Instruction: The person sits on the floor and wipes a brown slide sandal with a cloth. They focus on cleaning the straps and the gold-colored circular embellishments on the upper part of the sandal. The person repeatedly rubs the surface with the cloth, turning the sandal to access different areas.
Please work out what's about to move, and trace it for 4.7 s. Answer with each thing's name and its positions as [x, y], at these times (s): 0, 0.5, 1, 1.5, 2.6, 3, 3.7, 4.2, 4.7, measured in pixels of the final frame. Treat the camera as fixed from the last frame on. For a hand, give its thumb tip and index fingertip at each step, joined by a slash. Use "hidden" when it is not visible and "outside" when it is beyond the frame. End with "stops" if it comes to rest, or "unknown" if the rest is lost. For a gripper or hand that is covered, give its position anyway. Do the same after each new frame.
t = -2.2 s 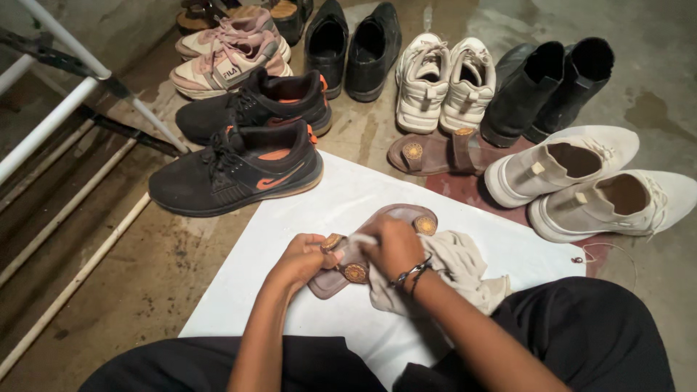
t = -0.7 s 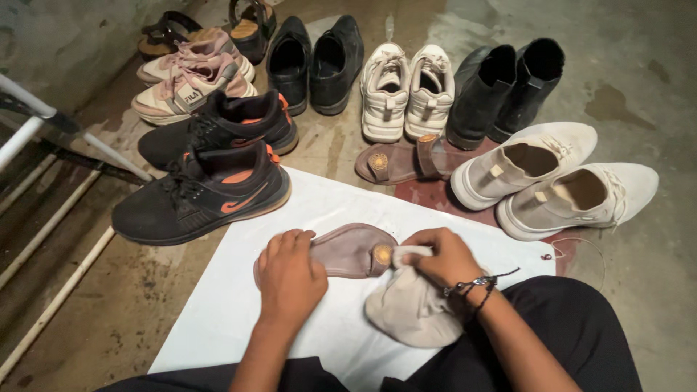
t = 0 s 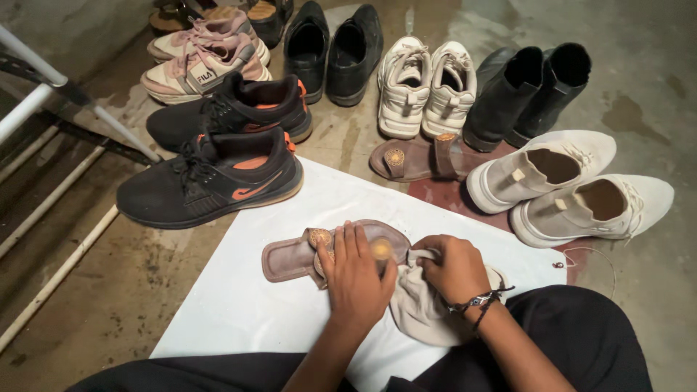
brown slide sandal with gold ornaments: [335, 250] [332, 245] [330, 246] [331, 244] [348, 273] [344, 284] [343, 286] [352, 278] [353, 261]
beige cloth: [428, 305] [454, 286] [450, 288] [432, 281] [420, 302] [450, 282] [445, 278] [452, 284] [438, 277]
left hand: [394, 261]/[357, 225] [377, 262]/[362, 231] [381, 263]/[363, 231] [382, 264]/[356, 225] [371, 268]/[323, 236] [359, 300]/[341, 252] [355, 310]/[336, 250] [343, 338]/[322, 261] [318, 279]/[325, 227]
right hand: [421, 263]/[416, 249] [391, 271]/[385, 261] [394, 266]/[386, 254] [373, 231]/[374, 224] [411, 252]/[420, 235] [371, 282]/[367, 271] [364, 250]/[359, 244] [379, 264]/[381, 251] [357, 251]/[358, 243]

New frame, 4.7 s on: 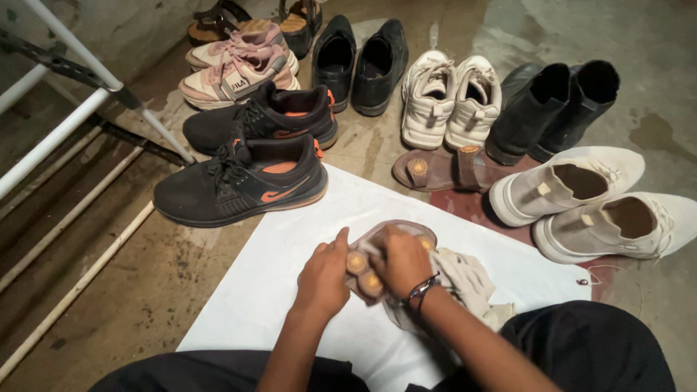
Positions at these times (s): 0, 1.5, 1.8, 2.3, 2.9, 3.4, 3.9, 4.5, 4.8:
beige cloth: [455, 285] [432, 290] [427, 286] [426, 292] [432, 309] [434, 291] [459, 291] [453, 288] [453, 293]
left hand: [335, 282]/[344, 231] [338, 283]/[342, 235] [338, 281]/[340, 236] [338, 283]/[341, 238] [343, 290]/[342, 239] [358, 256]/[352, 252] [353, 254]/[356, 247] [352, 257]/[354, 239] [351, 264]/[356, 236]
right hand: [375, 256]/[376, 248] [393, 226]/[401, 219] [411, 227]/[418, 225] [393, 232]/[396, 224] [401, 266]/[392, 252] [439, 225]/[443, 214] [384, 308]/[379, 291] [374, 278]/[361, 266] [383, 324]/[366, 313]

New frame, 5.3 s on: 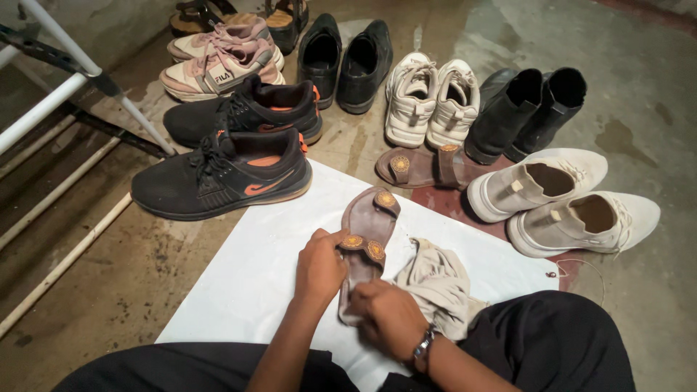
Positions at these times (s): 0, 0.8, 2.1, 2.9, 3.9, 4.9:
brown slide sandal with gold ornaments: [365, 254] [364, 253] [362, 250] [361, 249] [346, 244] [342, 237]
beige cloth: [436, 285] [438, 289] [438, 283] [419, 296] [440, 287] [433, 286]
left hand: [338, 258]/[346, 231] [337, 259]/[349, 232] [338, 255]/[344, 229] [359, 259]/[372, 245] [323, 234]/[312, 245] [322, 234]/[305, 249]
right hand: [369, 322]/[351, 314] [372, 325]/[363, 316] [371, 286]/[365, 277] [413, 242]/[416, 234] [360, 259]/[355, 247] [357, 261]/[358, 250]

